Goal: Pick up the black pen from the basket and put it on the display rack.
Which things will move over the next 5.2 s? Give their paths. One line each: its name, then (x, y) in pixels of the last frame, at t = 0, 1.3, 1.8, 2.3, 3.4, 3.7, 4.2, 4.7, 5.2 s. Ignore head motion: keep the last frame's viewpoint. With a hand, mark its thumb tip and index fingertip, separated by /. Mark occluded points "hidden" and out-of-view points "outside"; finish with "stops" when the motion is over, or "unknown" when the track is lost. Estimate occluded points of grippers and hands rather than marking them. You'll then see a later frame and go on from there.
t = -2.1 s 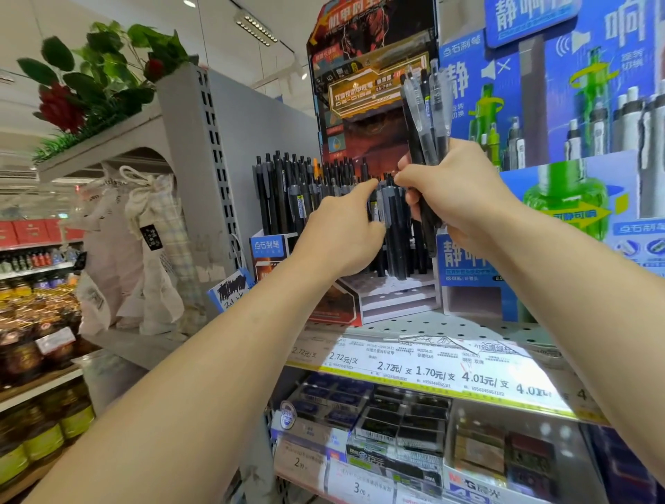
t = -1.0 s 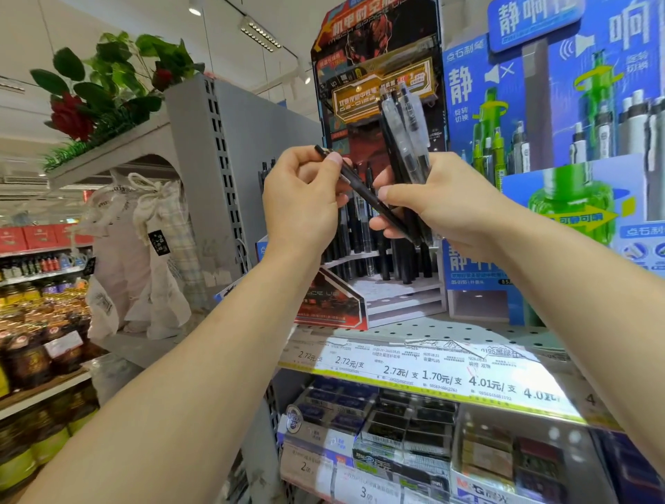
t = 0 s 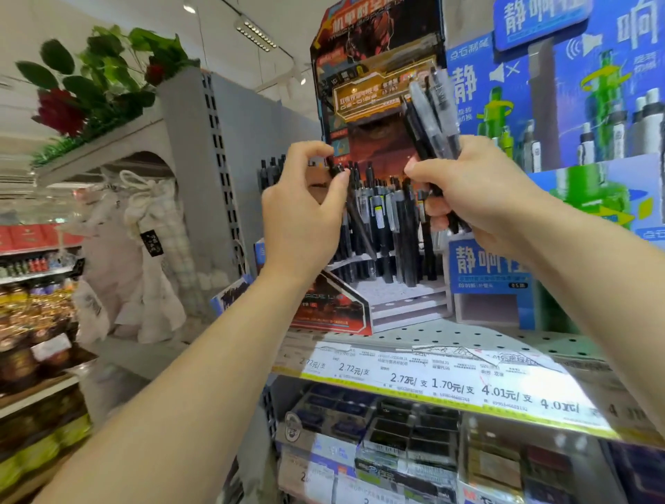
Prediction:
bunch of black and clear pens: (436, 146) hidden hidden hidden (436, 166) (433, 165) (435, 169) (424, 168) (434, 161)
black pen: hidden hidden hidden hidden hidden hidden hidden (400, 160) (321, 133)

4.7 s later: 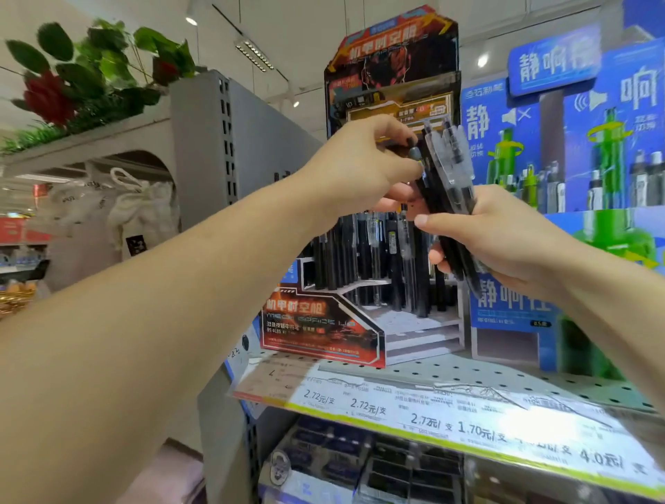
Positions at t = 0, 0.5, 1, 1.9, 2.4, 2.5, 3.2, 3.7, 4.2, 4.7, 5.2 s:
bunch of black and clear pens: (450, 197) (457, 191) (459, 197) (463, 194) (463, 195) (461, 194) (460, 193) (458, 192) (453, 195) (457, 195) (468, 194)
black pen: (426, 187) (345, 151) (390, 244) (388, 245) (387, 245) (386, 248) (387, 257) (395, 262) hidden hidden hidden
black pen: hidden hidden hidden hidden hidden hidden hidden hidden hidden (388, 193) (361, 181)
left hand: (418, 165)/(415, 145) (327, 114)/(324, 93) (399, 208)/(396, 185) (399, 198)/(394, 186) (395, 207)/(384, 186) (390, 207)/(381, 188) (386, 208)/(376, 190) (405, 223)/(408, 204) (390, 141)/(398, 131) (353, 146)/(342, 124) (346, 144)/(330, 135)
right hand: (411, 216)/(411, 218) (415, 205)/(417, 219) (416, 205)/(431, 217) (417, 203)/(433, 214) (417, 202)/(430, 214) (417, 202)/(434, 215) (424, 209)/(421, 209) (423, 210)/(421, 213) (414, 212)/(408, 215) (417, 215)/(419, 229) (433, 183)/(437, 191)

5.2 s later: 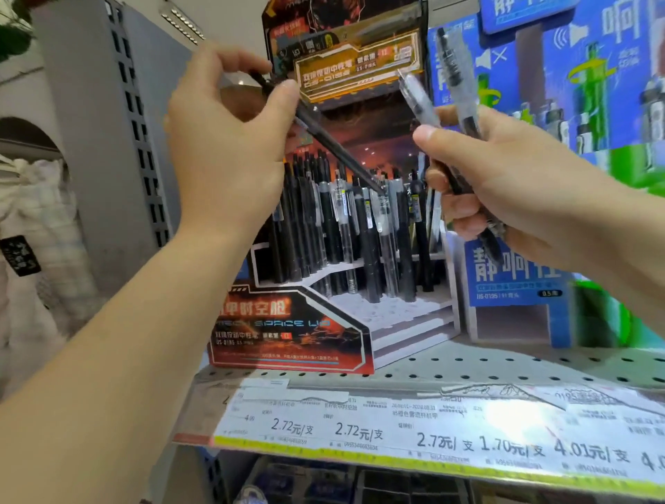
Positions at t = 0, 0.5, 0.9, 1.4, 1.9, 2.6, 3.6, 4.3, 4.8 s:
bunch of black and clear pens: (459, 140) (456, 150) (454, 153) (469, 143) (461, 143) (449, 152) (431, 115) (475, 89) (466, 96)
black pen: (320, 133) (366, 227) (363, 239) (381, 212) (391, 215) (386, 209) hidden hidden hidden
black pen: hidden hidden hidden hidden hidden hidden (351, 142) (390, 193) (414, 228)
left hand: (295, 80)/(271, 65) (382, 169)/(359, 139) (375, 161)/(367, 157) (380, 217)/(383, 143) (401, 222)/(375, 136) (399, 221)/(375, 148) (297, 105)/(304, 111) (381, 126)/(365, 82) (408, 169)/(406, 154)
right hand: (414, 129)/(418, 139) (423, 150)/(424, 151) (421, 147)/(417, 151) (438, 134)/(440, 140) (426, 144)/(429, 143) (416, 155)/(396, 156) (409, 132)/(401, 161) (447, 101)/(425, 131) (438, 112)/(422, 141)

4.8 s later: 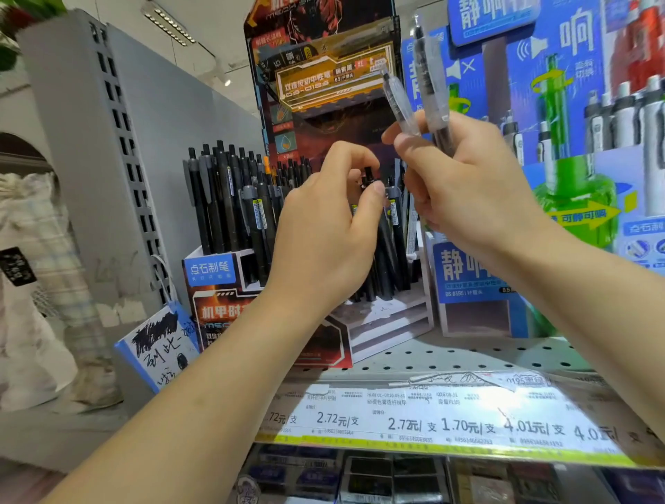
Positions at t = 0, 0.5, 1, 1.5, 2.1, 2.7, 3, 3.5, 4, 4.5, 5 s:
bunch of black and clear pens: (428, 114) (427, 115) (420, 118) (415, 124) (416, 128) (424, 140) (420, 139) (397, 145) (419, 125) (417, 131) (415, 130)
black pen: (387, 234) (381, 235) (396, 232) (397, 221) (396, 237) (380, 243) (380, 244) hidden hidden hidden hidden
clear gel pen: hidden hidden hidden hidden hidden hidden hidden (365, 172) (280, 196) (328, 244) (334, 245)
left hand: (379, 180)/(377, 166) (374, 178)/(368, 166) (378, 179)/(385, 152) (390, 231)/(393, 170) (378, 219)/(392, 162) (378, 181)/(367, 165) (384, 195)/(366, 183) (341, 138)/(333, 121) (241, 143)/(224, 97) (336, 201)/(335, 175) (336, 193)/(340, 213)
right hand: (402, 130)/(393, 153) (403, 132)/(393, 154) (395, 135)/(386, 157) (389, 142)/(382, 164) (397, 155)/(380, 159) (398, 151)/(377, 155) (398, 156)/(375, 154) (372, 180)/(360, 195) (390, 149)/(369, 167) (387, 153)/(365, 171) (384, 156)/(362, 172)

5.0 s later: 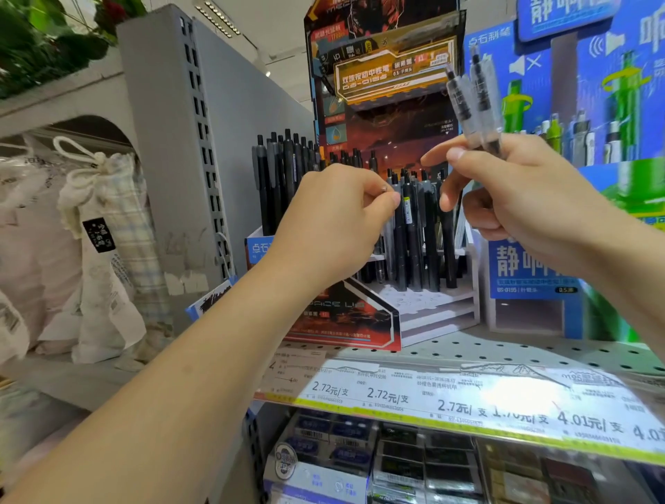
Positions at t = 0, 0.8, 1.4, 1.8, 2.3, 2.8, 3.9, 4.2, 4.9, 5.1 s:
bunch of black and clear pens: (482, 125) (484, 121) (486, 127) (484, 123) (483, 124) (480, 123) (448, 163) hidden hidden hidden
clear gel pen: hidden hidden hidden hidden hidden hidden hidden (401, 190) (365, 231) (368, 233)
clear gel pen: hidden hidden hidden hidden hidden hidden hidden (436, 176) (478, 128) (473, 132)
left hand: (396, 184)/(397, 204) (384, 171)/(382, 189) (396, 175)/(391, 170) (403, 179)/(388, 159) (398, 185)/(381, 176) (391, 181)/(391, 150) (394, 170)/(388, 141) (378, 167)/(391, 162) (369, 197)/(353, 152) (371, 197)/(362, 169)
right hand: (447, 149)/(423, 164) (452, 148)/(428, 163) (451, 146)/(426, 162) (450, 145)/(423, 162) (447, 147)/(424, 162) (446, 150)/(421, 163) (429, 185)/(407, 182) (414, 199)/(393, 208) (441, 150)/(423, 160) (440, 154)/(420, 164)

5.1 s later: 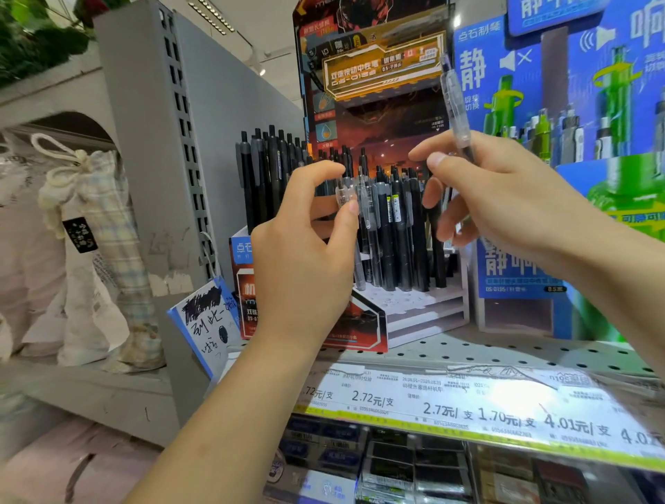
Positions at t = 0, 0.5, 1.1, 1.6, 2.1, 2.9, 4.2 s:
clear gel pen: (353, 231) (365, 232) (383, 228) (382, 228) (369, 230) stops
clear gel pen: (460, 127) (462, 126) (462, 124) (475, 114) (481, 131) (439, 214) (440, 223)
left hand: (356, 194)/(346, 165) (365, 186)/(356, 159) (374, 198)/(377, 143) (376, 211)/(371, 165) (354, 267)/(342, 251) (327, 266)/(332, 276) (324, 267)/(334, 278)
right hand: (428, 150)/(408, 160) (433, 146)/(410, 157) (432, 144)/(411, 152) (449, 129)/(431, 131) (452, 142)/(457, 152) (438, 225)/(424, 122) (444, 226)/(423, 154)

